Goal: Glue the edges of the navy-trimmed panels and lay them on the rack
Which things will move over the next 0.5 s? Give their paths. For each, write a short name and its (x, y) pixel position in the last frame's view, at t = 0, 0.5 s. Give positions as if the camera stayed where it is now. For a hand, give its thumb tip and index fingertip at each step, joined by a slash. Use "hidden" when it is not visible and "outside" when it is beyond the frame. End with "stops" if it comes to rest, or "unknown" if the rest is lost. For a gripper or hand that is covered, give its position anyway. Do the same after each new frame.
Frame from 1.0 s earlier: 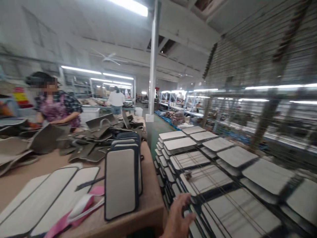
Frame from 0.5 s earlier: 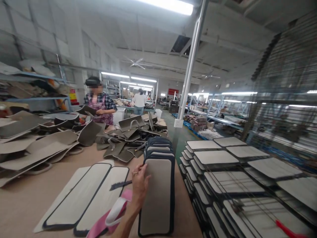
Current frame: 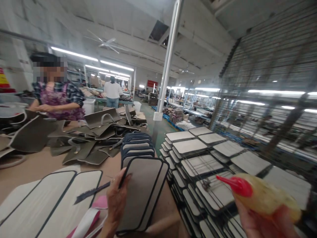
glue bottle with red nozzle: (263, 195) (296, 202)
navy-trimmed beige panel: (139, 194) outside
left hand: (130, 175)/(127, 168) (181, 207)/(189, 202)
right hand: (280, 200)/(265, 189) outside/(301, 189)

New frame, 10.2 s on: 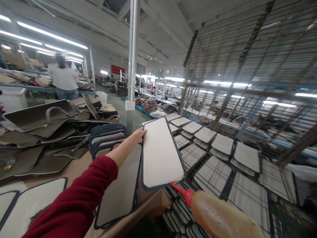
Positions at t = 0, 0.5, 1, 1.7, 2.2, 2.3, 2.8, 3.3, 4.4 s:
glue bottle with red nozzle: hidden (227, 190) (197, 176) (218, 178) (270, 190) (289, 182) (281, 173) (285, 178) (286, 189)
navy-trimmed beige panel: (161, 153) (168, 143) (186, 160) (197, 165) (180, 167) (177, 169) (177, 173) (174, 175) (170, 175)
left hand: (149, 126)/(149, 128) (149, 125)/(148, 126) (163, 151)/(166, 146) (190, 154)/(189, 138) (181, 154)/(183, 142) (180, 156)/(183, 145) (180, 159)/(186, 149) (177, 158)/(183, 148) (172, 159)/(176, 149)

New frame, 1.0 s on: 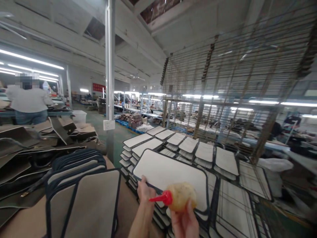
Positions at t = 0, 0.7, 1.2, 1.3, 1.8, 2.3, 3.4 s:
glue bottle with red nozzle: (179, 197) (200, 194) (243, 197) (254, 185) (246, 177) (249, 182) (253, 193)
navy-trimmed beige panel: (170, 178) (179, 183) (162, 190) (158, 194) (155, 201) (152, 203) (150, 203)
left hand: (144, 173)/(148, 166) (170, 172)/(169, 154) (161, 174)/(164, 160) (160, 177)/(164, 162) (157, 181)/(165, 168) (155, 181)/(162, 167) (151, 182)/(156, 168)
right hand: (189, 199)/(183, 193) (211, 193)/(202, 188) (257, 198)/(244, 191) (269, 185)/(259, 177) (256, 178)/(250, 169) (259, 185)/(250, 170) (256, 197)/(266, 196)

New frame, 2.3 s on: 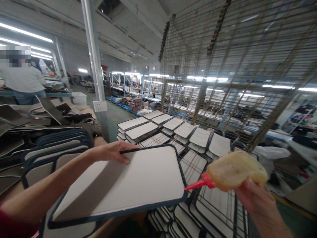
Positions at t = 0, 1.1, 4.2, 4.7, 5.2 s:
glue bottle with red nozzle: (234, 171) (235, 182) hidden (177, 155) (152, 199)
navy-trimmed beige panel: (125, 185) (128, 183) (130, 160) (125, 175) (133, 176)
left hand: (131, 164)/(143, 151) (129, 165)/(140, 151) (127, 144)/(130, 134) (127, 155)/(130, 151) (132, 159)/(141, 153)
right hand: (243, 176)/(239, 159) (237, 187)/(249, 186) unknown

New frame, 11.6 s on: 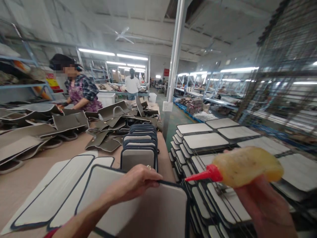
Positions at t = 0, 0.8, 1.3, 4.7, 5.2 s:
glue bottle with red nozzle: (244, 167) (208, 168) (218, 178) hidden hidden
navy-trimmed beige panel: (133, 210) (113, 210) (115, 216) (99, 201) (128, 196)
left hand: (158, 182)/(163, 187) (146, 194)/(155, 202) (149, 204)/(158, 206) (131, 154)/(131, 157) (147, 153)/(144, 155)
right hand: (253, 169)/(247, 159) (215, 170)/(203, 141) (229, 178)/(210, 147) unknown

